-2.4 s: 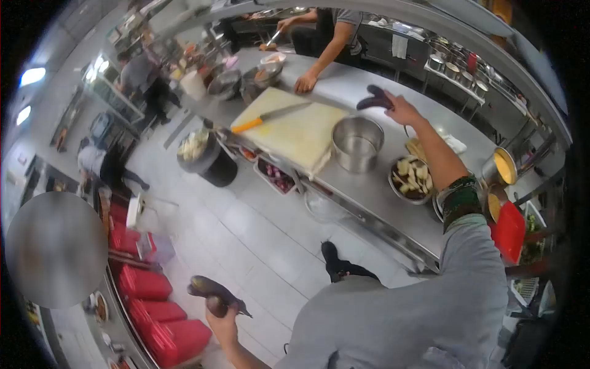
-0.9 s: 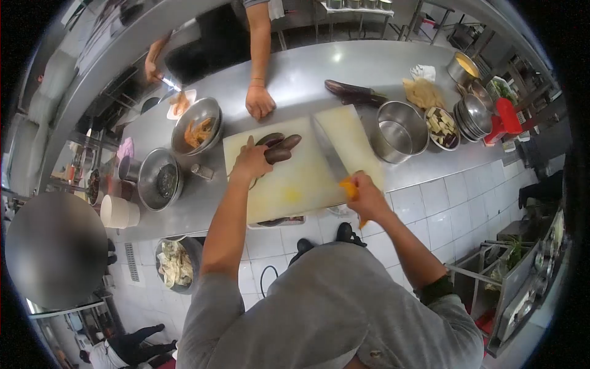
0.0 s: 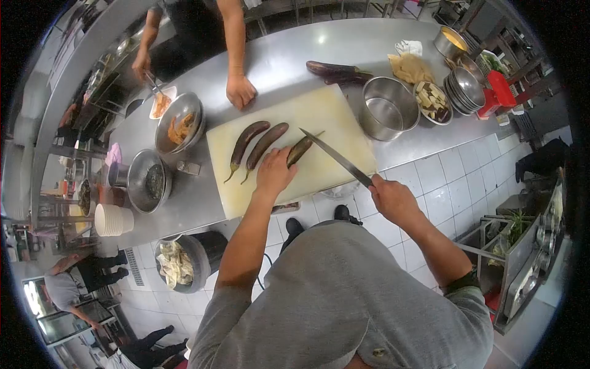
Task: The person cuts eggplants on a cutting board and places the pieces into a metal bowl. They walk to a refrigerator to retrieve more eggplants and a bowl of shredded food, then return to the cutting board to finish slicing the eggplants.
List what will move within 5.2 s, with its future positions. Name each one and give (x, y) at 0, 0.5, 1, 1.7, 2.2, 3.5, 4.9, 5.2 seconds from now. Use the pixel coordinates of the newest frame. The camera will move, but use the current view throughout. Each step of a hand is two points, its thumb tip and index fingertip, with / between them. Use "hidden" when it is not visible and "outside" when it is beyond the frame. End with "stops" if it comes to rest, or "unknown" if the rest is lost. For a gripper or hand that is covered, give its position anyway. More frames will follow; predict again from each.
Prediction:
knife with orange handle: (350, 168) (342, 169) (347, 160) (352, 171) (348, 149) (335, 176) (336, 191) (318, 170)
short dark eggplant: (298, 151) (300, 156) (301, 159) (300, 158) (296, 156) (304, 156) (282, 162) (283, 159)
left hand: (294, 167)/(288, 149) (294, 169)/(293, 152) (299, 178)/(304, 162) (301, 167)/(299, 147) (300, 177)/(310, 164) (306, 169)/(305, 162) (290, 186)/(288, 175) (293, 183)/(291, 169)
right hand: (374, 190)/(378, 185) (364, 186)/(365, 180) (370, 179)/(370, 174) (372, 188)/(371, 183) (370, 172)/(369, 166) (345, 185)/(346, 180) (356, 208)/(353, 199) (345, 186)/(339, 176)

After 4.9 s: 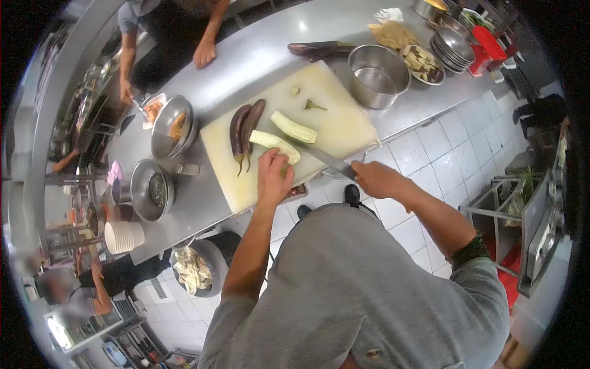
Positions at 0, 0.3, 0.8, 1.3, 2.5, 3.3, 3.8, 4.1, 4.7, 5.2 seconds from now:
knife with orange handle: (338, 165) (315, 145) (299, 139) (317, 156) (324, 133) (311, 129) (333, 138) (384, 142) (353, 145) (325, 164)
short dark eggplant: (278, 145) (282, 141) (289, 139) (290, 138) (300, 139) (308, 135) (307, 137) (301, 134) (293, 140) (292, 145)
left hand: (290, 168)/(286, 157) (293, 165)/(288, 150) (291, 162)/(287, 149) (293, 161)/(287, 149) (287, 135)/(285, 128) (290, 131)/(287, 125) (290, 130)/(287, 125) (294, 129)/(291, 116) (298, 135)/(284, 131) (266, 147)/(264, 142)
right hand: (362, 180)/(357, 171) (345, 157)/(338, 149) (324, 145)/(319, 140) (344, 166)/(341, 161) (346, 139)/(349, 137) (338, 143)/(333, 136) (367, 152)/(365, 144) (420, 152)/(412, 144) (374, 167)/(374, 158) (354, 188)/(354, 181)

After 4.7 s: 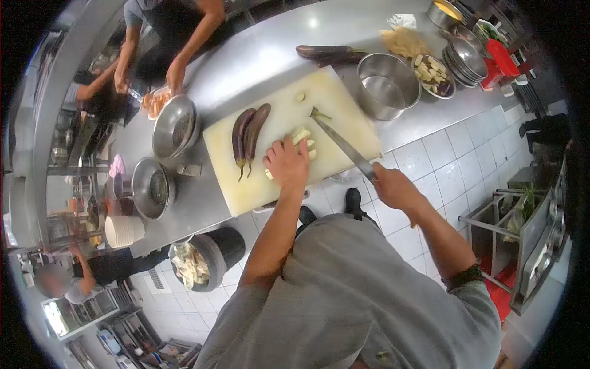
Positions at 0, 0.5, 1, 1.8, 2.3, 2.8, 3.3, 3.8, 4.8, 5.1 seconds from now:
knife with orange handle: (356, 158) (326, 177) (304, 164) (328, 189) (366, 154) (455, 148) (460, 145) (414, 162) (345, 144) (344, 159)
short dark eggplant: (297, 145) (295, 150) (299, 147) (305, 134) (329, 84) (380, 88) stops
long brownish-purple eggplant: (254, 130) (254, 130) (254, 130) (254, 130) (254, 130) (254, 130) (254, 130) (254, 130) (266, 122) (283, 145)
left hand: (301, 144)/(287, 138) (268, 155)/(267, 149) (290, 168)/(277, 153) (313, 145)/(294, 125) (345, 90)/(331, 70) (341, 113)/(336, 104) (361, 90)/(349, 84) (309, 120)/(304, 124) (272, 126)/(267, 118) (291, 146)/(283, 141)
right hand: (376, 181)/(377, 173) (354, 203)/(355, 195) (323, 183)/(322, 174) (335, 201)/(334, 202) (372, 168)/(365, 163) (463, 162)/(456, 158) (467, 158)/(459, 151) (427, 180)/(417, 163) (365, 166)/(365, 154) (370, 178)/(364, 165)

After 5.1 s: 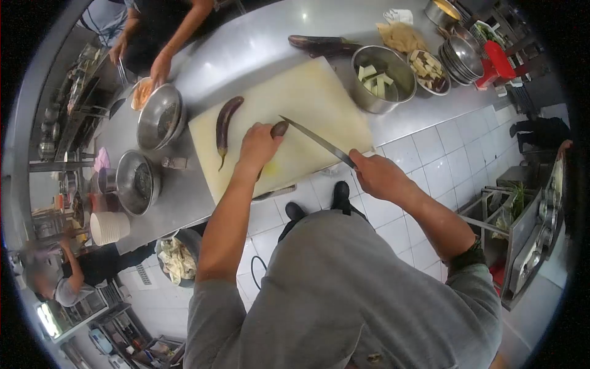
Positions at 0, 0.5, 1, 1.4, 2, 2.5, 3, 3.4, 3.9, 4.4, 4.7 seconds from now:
knife with orange handle: (336, 152) (338, 134) (323, 167) (320, 162) (331, 147) (309, 155) (308, 163) (363, 196) (312, 168) (304, 170) (341, 183)
long brownish-purple eggplant: (272, 137) (242, 134) (264, 156) (257, 154) (282, 153) (283, 151) (286, 153) stops
left hand: (280, 138)/(272, 133) (229, 126)/(220, 125) (255, 170)/(246, 166) (249, 166)/(242, 161) (272, 159)/(272, 146) (274, 151)/(272, 143) (276, 153)/(276, 146) (274, 157)/(274, 148) (271, 166)/(270, 156) stops
right hand: (363, 173)/(357, 159) (356, 156)/(355, 148) (355, 189)/(347, 175) (351, 181)/(344, 170) (359, 163)/(360, 154) (340, 170)/(338, 161) (342, 183)/(335, 173) (398, 219)/(394, 209) (343, 186)/(338, 177) (334, 187)/(330, 179) (372, 200)/(367, 191)

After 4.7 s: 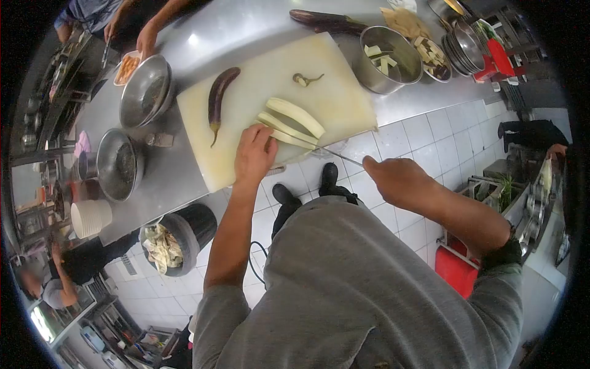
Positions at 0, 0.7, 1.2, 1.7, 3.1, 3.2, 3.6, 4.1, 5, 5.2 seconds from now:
knife with orange handle: (350, 161) (330, 121) (341, 139) (403, 163) (309, 152) (300, 142) (345, 177) (320, 166) (396, 158) (349, 132)
long brownish-purple eggplant: (289, 130) (298, 131) (299, 130) (300, 129) (284, 123) (284, 120) (272, 108) (286, 110) (387, 59) (387, 59)
curved dark purple eggplant: (217, 95) (217, 95) (217, 95) (217, 95) (217, 95) (217, 95) (217, 95) (217, 95) (226, 88) (266, 122)
left hand: (271, 142)/(271, 131) (284, 117)/(283, 110) (283, 116)/(283, 104) (304, 136)/(311, 104) (265, 124)/(263, 119) (267, 125)/(262, 119) (254, 111)/(242, 98) (307, 114)/(286, 95) (233, 94)/(223, 80) (273, 121)/(260, 108)
right hand: (383, 179)/(378, 170) (367, 139)/(358, 129) (379, 163)/(373, 153) (433, 193)/(429, 184) (339, 186)/(336, 174) (324, 171)/(321, 160) (359, 202)/(350, 186) (324, 178)/(320, 175) (410, 186)/(405, 180) (371, 156)/(369, 149)

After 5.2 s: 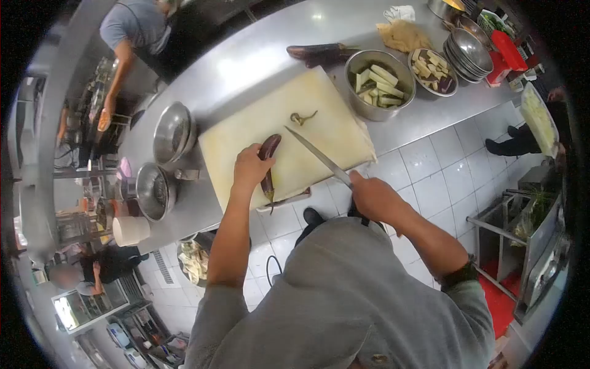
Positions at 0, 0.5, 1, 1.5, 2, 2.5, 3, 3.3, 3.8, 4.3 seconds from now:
knife with orange handle: (335, 169) (305, 154) (309, 173) (309, 172) (310, 138) (300, 162) (304, 173) (298, 174) (294, 176) (283, 183)
curved dark purple eggplant: (266, 162) (265, 162) (255, 166) (254, 163) (256, 157) (254, 158) (261, 151) (264, 149) (248, 169) (251, 167)
left hand: (272, 160)/(262, 149) (269, 155)/(259, 147) (252, 178)/(243, 172) (250, 171)/(245, 166) (257, 163)/(258, 150) (252, 161)/(246, 147) (260, 167)/(253, 164) (263, 169)/(256, 163) (252, 181)/(249, 168) (255, 175)/(251, 164)
right hand: (357, 191)/(357, 183) (325, 168)/(327, 162) (338, 195)/(334, 180) (337, 191)/(333, 180) (334, 154)/(333, 148) (320, 175)/(320, 166) (334, 196)/(329, 177) (324, 194)/(322, 183) (321, 193)/(323, 185) (303, 200)/(303, 192)

